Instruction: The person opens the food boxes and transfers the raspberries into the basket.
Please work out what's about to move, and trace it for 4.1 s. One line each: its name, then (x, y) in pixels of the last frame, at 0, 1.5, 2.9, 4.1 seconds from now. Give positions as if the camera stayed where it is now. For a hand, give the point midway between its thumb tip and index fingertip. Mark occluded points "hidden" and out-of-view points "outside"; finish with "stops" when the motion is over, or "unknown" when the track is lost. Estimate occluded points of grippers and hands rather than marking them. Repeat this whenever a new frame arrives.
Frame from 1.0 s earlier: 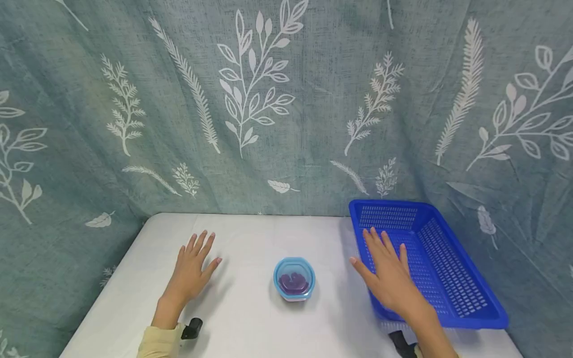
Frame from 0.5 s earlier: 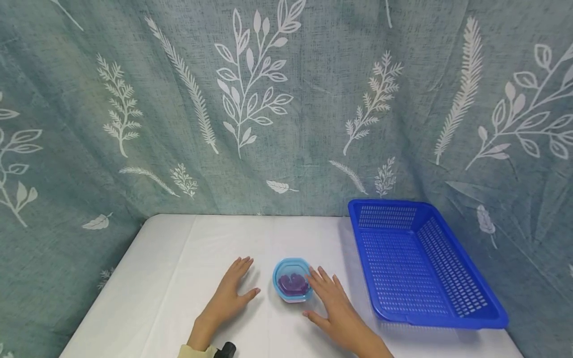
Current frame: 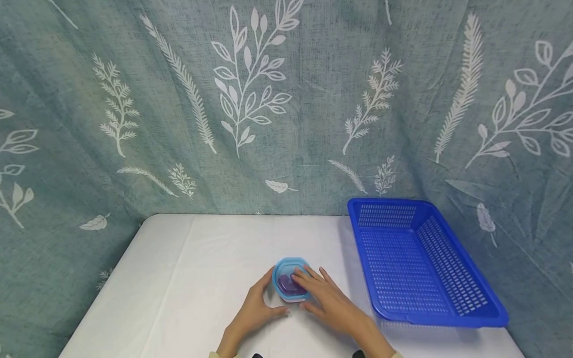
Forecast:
light blue plastic lid: (292, 277) (292, 278) (291, 266) (301, 235)
right hand: (303, 286) (304, 287) (305, 265) (313, 232)

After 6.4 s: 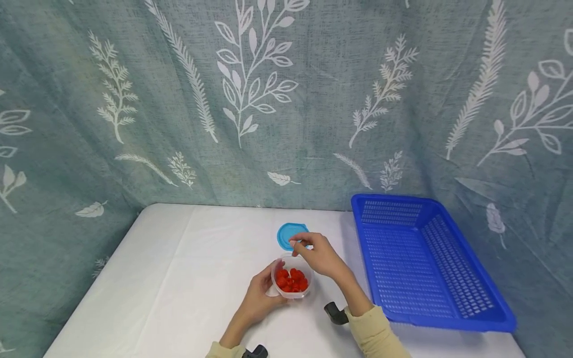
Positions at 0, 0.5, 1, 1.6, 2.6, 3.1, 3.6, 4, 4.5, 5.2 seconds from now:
red raspberry: hidden hidden hidden hidden hidden hidden hidden (297, 278) (309, 271) (357, 214)
right hand: (297, 240) (298, 266) (301, 272) (302, 278) (298, 275) (299, 271) (302, 272) (300, 276) (312, 268) (358, 212)

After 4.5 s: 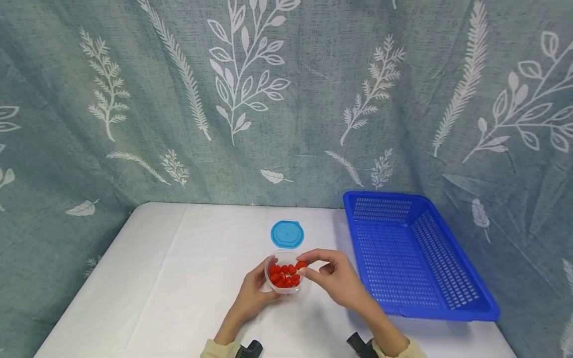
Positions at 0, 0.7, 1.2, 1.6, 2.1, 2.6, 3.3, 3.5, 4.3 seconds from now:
red raspberry: (302, 266) (349, 209) (361, 200) (363, 200) (363, 206) (362, 216) (359, 225) stops
right hand: (305, 263) (349, 207) (362, 198) (366, 199) (364, 206) (364, 216) (359, 223) (359, 223) (361, 209)

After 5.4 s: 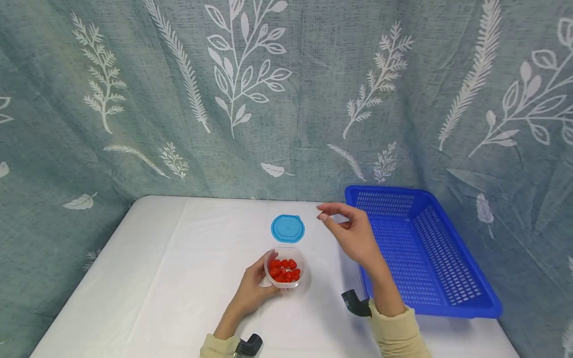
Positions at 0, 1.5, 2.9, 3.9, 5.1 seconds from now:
red raspberry: hidden hidden hidden (293, 269) (333, 236)
right hand: (325, 212) (289, 269) (290, 265) (293, 266) (334, 235)

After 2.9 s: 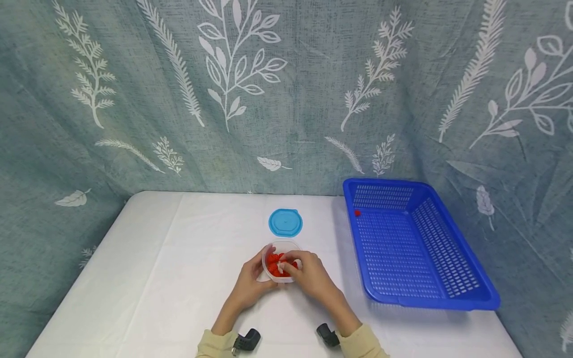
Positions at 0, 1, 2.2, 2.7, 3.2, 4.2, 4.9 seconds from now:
red raspberry: hidden (291, 265) (331, 232) (362, 210) (375, 192) (371, 203) (369, 212)
right hand: (288, 261) (290, 262) (332, 231) (363, 208) (376, 191) (372, 203) (372, 213)

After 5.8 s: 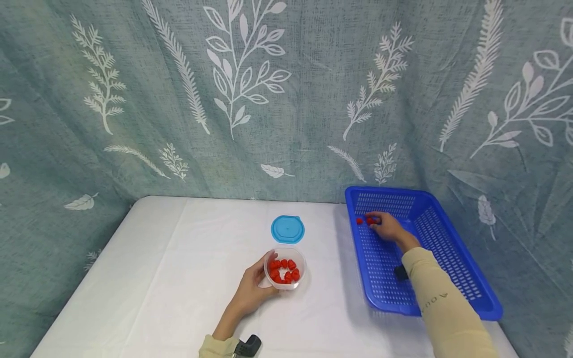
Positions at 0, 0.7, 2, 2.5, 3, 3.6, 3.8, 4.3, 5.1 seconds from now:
right hand: (372, 220) (372, 193) (294, 261) (288, 270) (287, 273) (287, 274) (285, 273) (289, 271) (297, 266)

